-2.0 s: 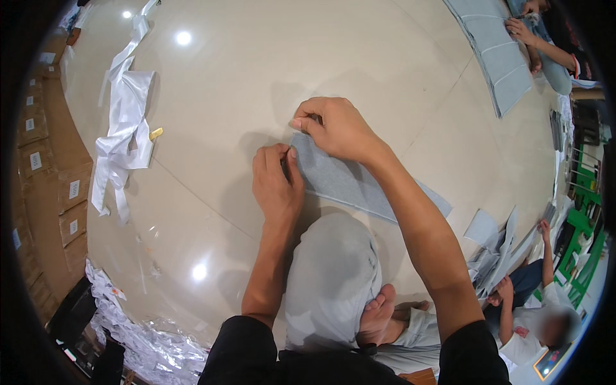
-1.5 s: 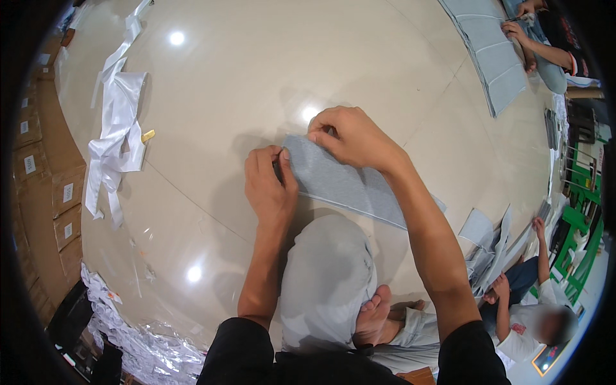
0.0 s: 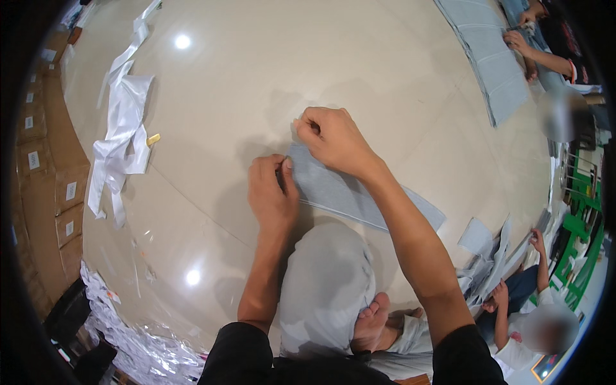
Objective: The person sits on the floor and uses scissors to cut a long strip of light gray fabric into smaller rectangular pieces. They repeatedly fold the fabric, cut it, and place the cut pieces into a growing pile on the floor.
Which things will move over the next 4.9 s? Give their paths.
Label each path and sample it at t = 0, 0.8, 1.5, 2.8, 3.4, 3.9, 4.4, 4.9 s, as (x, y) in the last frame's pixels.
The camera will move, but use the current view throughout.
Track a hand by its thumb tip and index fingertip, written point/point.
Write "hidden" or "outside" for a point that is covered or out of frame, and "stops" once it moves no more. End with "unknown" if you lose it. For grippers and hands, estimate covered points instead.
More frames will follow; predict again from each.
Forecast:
black scissors: hidden hidden hidden (361, 352) (437, 334) (425, 277) (426, 270) (427, 278)
light gray fabric strip: (351, 194) (365, 186) (380, 189) (387, 195) (370, 195) (370, 194) stops
left hand: (286, 162)/(281, 161) (266, 153)/(261, 151) (413, 173)/(412, 162) (413, 235)/(419, 232) (420, 229)/(418, 223) (428, 228)/(426, 221) (429, 226)/(426, 220) (427, 220)/(427, 213)
right hand: (304, 126)/(307, 132) (422, 231)/(424, 230) (425, 350)/(434, 347) (351, 360)/(349, 358) (423, 352)/(422, 345) (406, 299)/(424, 295) (408, 293)/(423, 290) (409, 297)/(420, 295)

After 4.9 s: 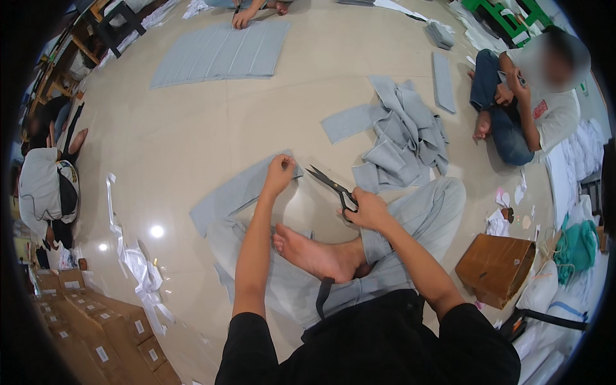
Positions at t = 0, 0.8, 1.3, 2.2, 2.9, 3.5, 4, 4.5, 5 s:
black scissors: (337, 188) (339, 190) (326, 185) (324, 183) (459, 252) (345, 166) (315, 164) (308, 162) (310, 163)
light gray fabric strip: (238, 191) (239, 190) (238, 192) (237, 191) (252, 184) (257, 182) (253, 184) stops
left hand: (296, 164)/(294, 161) (299, 163)/(298, 166) (297, 157)/(296, 161) (294, 157)/(294, 159) (345, 194)/(342, 189) (282, 152)/(281, 151) stops
right hand: (341, 211)/(359, 201) (344, 214)/(361, 205) (335, 212)/(352, 200) (328, 207)/(344, 197) (446, 273)/(457, 270) (356, 192)/(368, 178) (330, 185)/(337, 173) (319, 182)/(327, 173) (319, 182)/(328, 175)

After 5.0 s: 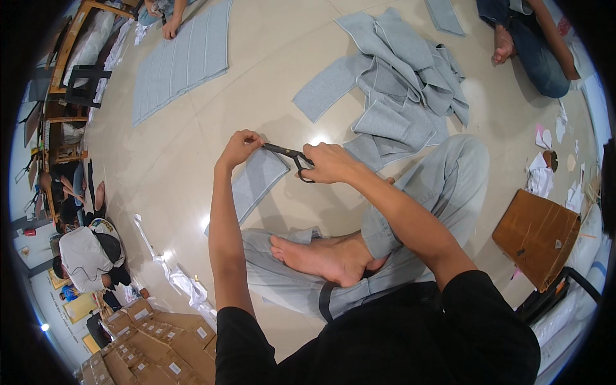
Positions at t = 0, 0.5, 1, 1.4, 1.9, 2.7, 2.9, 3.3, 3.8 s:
black scissors: (292, 154) (291, 154) (328, 187) (331, 190) stops
light gray fabric strip: (328, 87) (328, 87) (328, 87) (332, 79) (240, 106) (158, 229) (205, 211) (238, 202) (239, 202)
left hand: (262, 142)/(259, 144) (259, 140)/(258, 141) (280, 187)/(278, 188) (304, 99)/(294, 102) (211, 97)/(209, 92) (123, 246)/(122, 242) (179, 239)/(176, 240) (214, 234)/(218, 238) (215, 234)/(218, 239)
right hand: (305, 176)/(316, 161) (308, 174)/(316, 160) (350, 200)/(350, 186) (350, 195)/(344, 186) (283, 90)/(280, 63) (241, 178)/(248, 173) (253, 164)/(262, 164) (281, 152)/(289, 153) (280, 151)/(288, 151)

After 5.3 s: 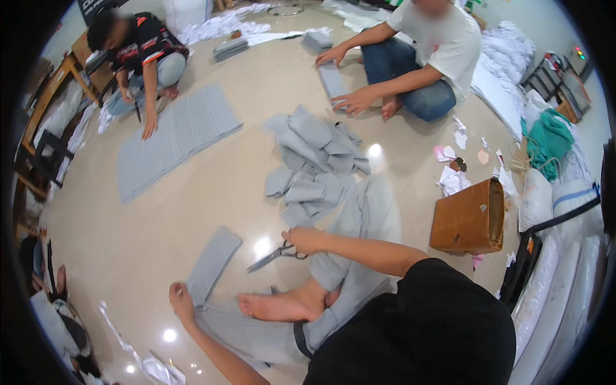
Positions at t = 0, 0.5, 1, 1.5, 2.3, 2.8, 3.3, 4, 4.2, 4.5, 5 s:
black scissors: (277, 253) (279, 254) (284, 246) (284, 240) (272, 239) (263, 239) (279, 206) (411, 246) (406, 257) (409, 270) (409, 270)
light gray fabric strip: (212, 264) (204, 269) (202, 274) (200, 274) (199, 282) (198, 282) (206, 271) stops
light gray fabric strip: hidden hidden hidden hidden hidden hidden hidden (288, 179) (284, 184) (277, 171) (285, 218)
left hand: (184, 284)/(181, 283) (232, 263)/(230, 264) (246, 238)/(244, 236) (237, 235)/(234, 236) (229, 228)/(225, 227) (230, 229)/(225, 227) (258, 250)/(258, 248) (291, 189)/(282, 189) (276, 189)/(273, 193) (264, 178)/(265, 187) (272, 221)/(272, 222)
right hand: (301, 250)/(293, 242) (301, 256)/(300, 252) (302, 252)/(305, 243) (297, 257)/(303, 237) (286, 259)/(295, 236) (275, 257)/(283, 237) (283, 228)/(300, 217) (407, 267)/(419, 265) (404, 275)/(415, 271) (408, 254)/(415, 250) (288, 215)/(280, 190)

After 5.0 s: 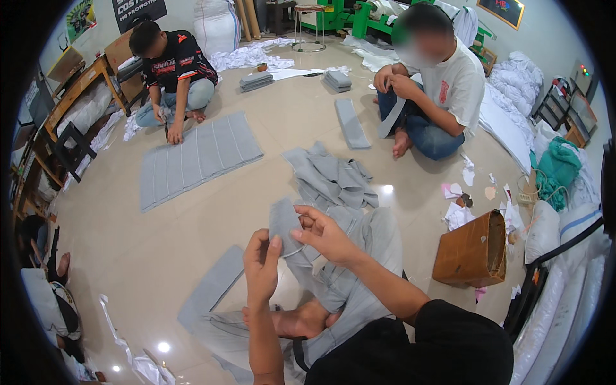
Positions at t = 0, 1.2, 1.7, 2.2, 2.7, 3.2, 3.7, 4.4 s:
light gray fabric strip: (292, 236) (267, 250) (199, 272) (214, 286) (216, 287) (216, 287) (211, 290) (211, 290)
left hand: (280, 238)/(280, 239) (233, 302)/(229, 296) (165, 304)/(164, 305) (184, 320)/(185, 324) (185, 322)/(186, 326) (184, 324)/(181, 327) (228, 278)/(226, 277) (271, 259)/(263, 263)
right hand: (295, 235)/(290, 214) (300, 176)/(300, 183) (236, 232)/(238, 237) (249, 250)/(253, 253) (249, 252)/(252, 252) (252, 253)/(256, 251) (399, 250)/(401, 240) (415, 296)/(415, 296)

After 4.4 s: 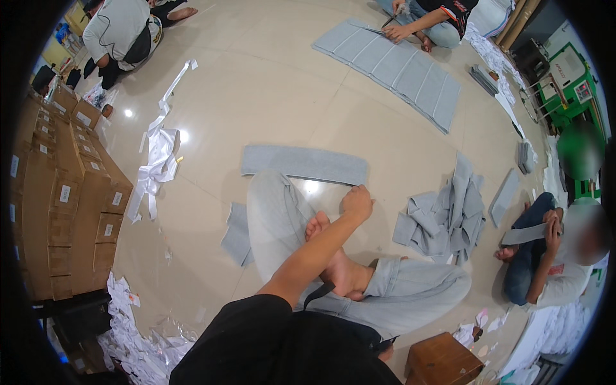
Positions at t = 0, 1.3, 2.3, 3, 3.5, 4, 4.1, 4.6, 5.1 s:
black scissors: hidden (393, 218) (388, 209) (395, 204) (373, 185) (348, 183) stops
left hand: (369, 201)/(359, 195) (359, 202)/(356, 202) (359, 203)/(355, 203) (363, 213)/(360, 212) (238, 142)/(238, 144) (247, 148)/(245, 152) (247, 147)/(244, 151) (242, 142)/(239, 148) (243, 147)/(242, 149)
right hand: (388, 340)/(387, 340) (396, 225)/(399, 237) (390, 220)/(394, 229) (395, 218)/(400, 226) (377, 215)/(388, 215) (353, 211)/(367, 212) stops

